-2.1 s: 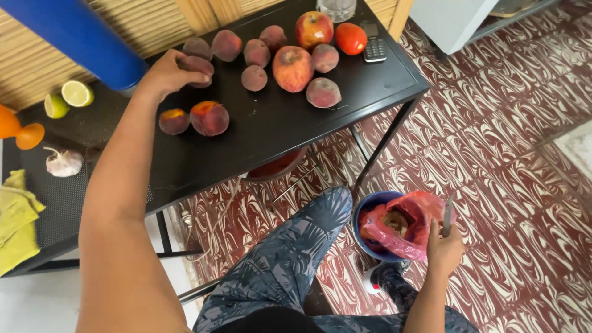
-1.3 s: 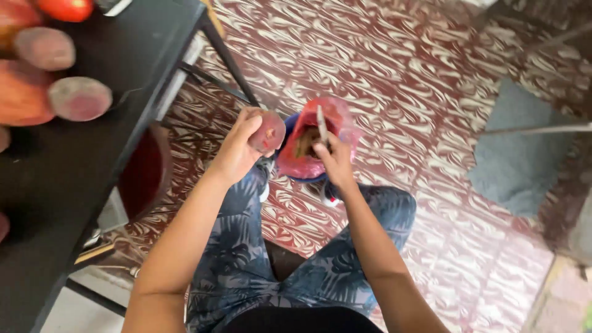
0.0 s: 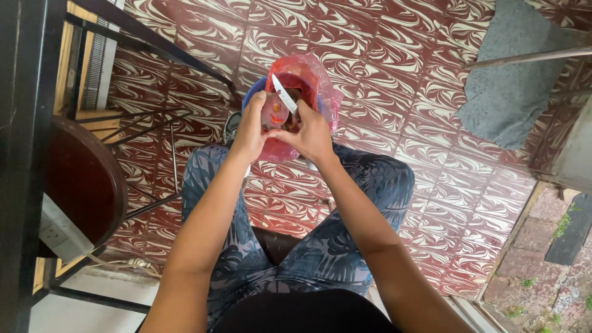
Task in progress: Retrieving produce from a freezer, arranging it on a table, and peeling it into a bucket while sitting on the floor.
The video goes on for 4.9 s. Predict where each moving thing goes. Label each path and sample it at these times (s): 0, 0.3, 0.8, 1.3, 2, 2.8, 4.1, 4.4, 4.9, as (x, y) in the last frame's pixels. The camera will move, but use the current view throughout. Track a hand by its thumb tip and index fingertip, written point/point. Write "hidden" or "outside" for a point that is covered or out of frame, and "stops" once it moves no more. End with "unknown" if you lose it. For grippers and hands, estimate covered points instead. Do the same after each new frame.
small paring knife: (285, 96) (284, 95) (274, 111) (270, 111) (294, 110) (276, 126) (302, 93) (292, 94) (299, 94)
dusky red peach: (274, 111) (277, 110) (274, 106) (275, 104) (268, 121) (270, 130) (19, 284) outside outside
left hand: (266, 90)/(276, 97) (270, 95)/(282, 100) (263, 95)/(272, 97) (259, 91)/(266, 94) (262, 101)/(276, 112) (269, 108)/(279, 130) (63, 305)/outside outside outside
right hand: (269, 137)/(295, 122) (269, 137)/(297, 121) (270, 128)/(286, 131) (276, 123)/(287, 145) (301, 108)/(309, 137) (274, 147)/(297, 138) (315, 80)/(308, 110) (305, 84)/(304, 121) (314, 91)/(314, 121)

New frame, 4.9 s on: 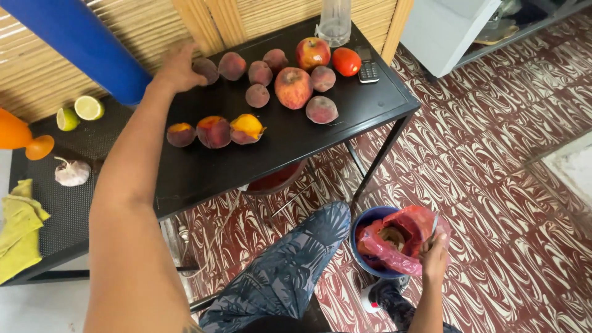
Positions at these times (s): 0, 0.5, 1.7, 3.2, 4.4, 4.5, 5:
small paring knife: (434, 228) (437, 233) (429, 231) (430, 231) (417, 231) (418, 228) (417, 224)
dark purple peach: (205, 71) (191, 72) (203, 108) hidden hidden hidden hidden
blemished purple peach: (276, 60) (276, 60) (276, 60) (278, 61) (405, 223) (406, 222) (412, 226)
left hand: (206, 82)/(202, 46) (178, 59)/(206, 75) (222, 78)/(216, 58) (275, 70)/(282, 56) (400, 206)/(412, 219) (402, 205)/(412, 218) (408, 213)/(414, 223)
right hand: (446, 234)/(428, 251) (449, 239)/(431, 255) (438, 237)/(413, 245) (437, 240)/(423, 259) (388, 244)/(410, 246) (391, 240)/(411, 243) (390, 235)/(404, 241)

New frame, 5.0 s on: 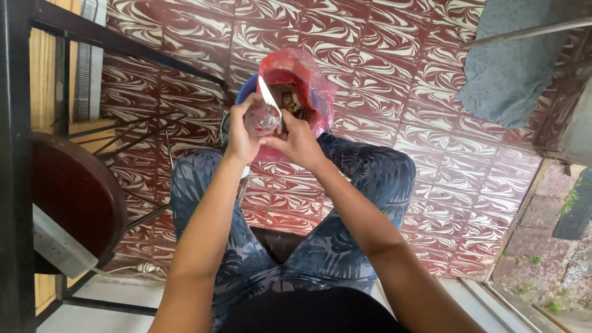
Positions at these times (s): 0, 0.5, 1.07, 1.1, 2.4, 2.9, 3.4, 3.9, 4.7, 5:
small paring knife: (270, 98) (266, 102) (271, 106) (271, 105) (274, 126) (270, 137) (269, 135) (293, 106) (291, 96) (292, 94)
blemished purple peach: (262, 118) (272, 115) (279, 115) (279, 114) (264, 147) (264, 147) (256, 125) (208, 164) outside outside
left hand: (249, 101)/(265, 103) (257, 107)/(268, 105) (262, 107)/(265, 105) (263, 107)/(265, 105) (267, 121)/(271, 137) (268, 123)/(275, 143) (253, 104)/(265, 113) (186, 157)/(202, 137) outside outside
right hand: (258, 141)/(275, 128) (271, 133)/(274, 146) (276, 127)/(286, 149) (276, 126)/(287, 148) (274, 168)/(292, 141) (270, 167)/(288, 150) (277, 140)/(295, 151) (304, 97)/(304, 126) (301, 87)/(308, 119) (302, 85)/(308, 117)

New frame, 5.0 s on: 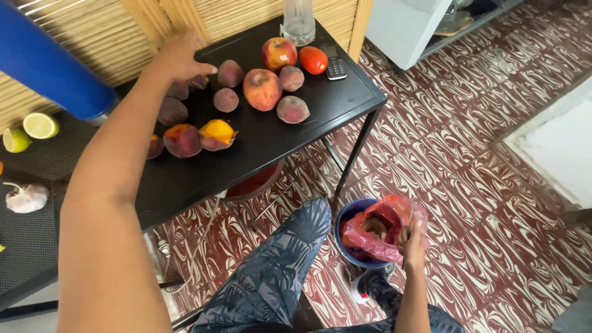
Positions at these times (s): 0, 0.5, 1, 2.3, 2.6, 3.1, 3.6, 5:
small paring knife: (410, 220) (414, 222) (392, 204) (385, 215) (387, 212) (384, 207) hidden (388, 233)
small overripe peach: (230, 73) (228, 63) (350, 180) (383, 221) (385, 215) (386, 213) (396, 214) (395, 217)
left hand: (217, 72)/(202, 46) (230, 71)/(232, 56) (336, 194)/(333, 175) (391, 207)/(389, 215) (384, 200)/(388, 209) (376, 199)/(382, 205) (391, 216)/(391, 203) (389, 229)/(388, 208)
right hand: (421, 220)/(408, 240) (424, 223)/(411, 244) (376, 219)/(377, 221) (362, 232)/(381, 233) (368, 227)/(379, 234) (368, 220)/(366, 228) (379, 229)/(368, 230) (384, 233)/(387, 241)

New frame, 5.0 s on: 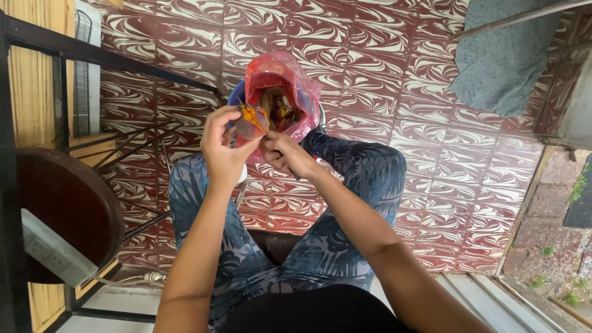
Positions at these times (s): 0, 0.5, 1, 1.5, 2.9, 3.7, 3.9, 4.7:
small paring knife: (265, 137) (250, 112) hidden hidden hidden (264, 104) (266, 106) (257, 111)
small overripe peach: (252, 122) (254, 123) (251, 117) (256, 121) (248, 119) (238, 133) (248, 135) (260, 138)
left hand: (262, 132)/(238, 115) (254, 130)/(244, 113) (260, 130)/(234, 110) (261, 130)/(248, 120) (238, 120)/(239, 105) (248, 151)/(225, 116) (248, 152)/(239, 117) (258, 164)/(258, 116)
right hand: (262, 141)/(271, 144) (260, 139)/(263, 142) (262, 131)/(268, 149) (262, 126)/(271, 149) (273, 113)/(284, 141) (274, 122)/(271, 106) (273, 132)/(270, 119) (262, 161)/(264, 128)

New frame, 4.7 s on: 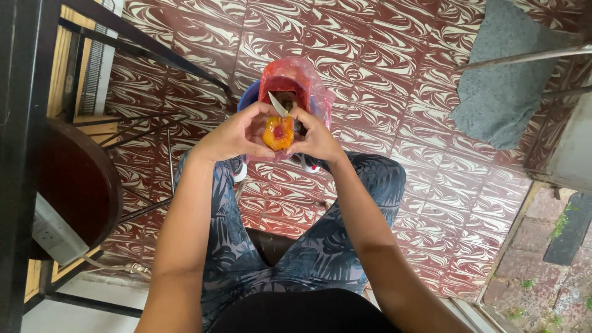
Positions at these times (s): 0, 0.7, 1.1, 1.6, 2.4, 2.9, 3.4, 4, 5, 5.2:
small paring knife: (279, 106) (282, 107) (284, 113) (277, 121) (308, 89) (303, 79) (307, 77) (304, 75) (313, 69) (312, 68)
small overripe peach: (278, 132) (278, 133) (277, 124) (262, 105) (224, 126) outside outside outside stops
left hand: (274, 157)/(279, 111) (275, 156)/(282, 114) (276, 149)/(276, 107) (270, 128)/(255, 90) (239, 149)/(208, 110) outside outside outside outside outside
right hand: (278, 154)/(284, 124) (283, 152)/(283, 131) (280, 139)/(282, 136) (284, 132)/(295, 150) (297, 103)/(314, 104) (293, 92)/(306, 93) (296, 92)/(307, 83) (293, 91)/(305, 84) (303, 87)/(313, 81) (302, 86)/(313, 79)

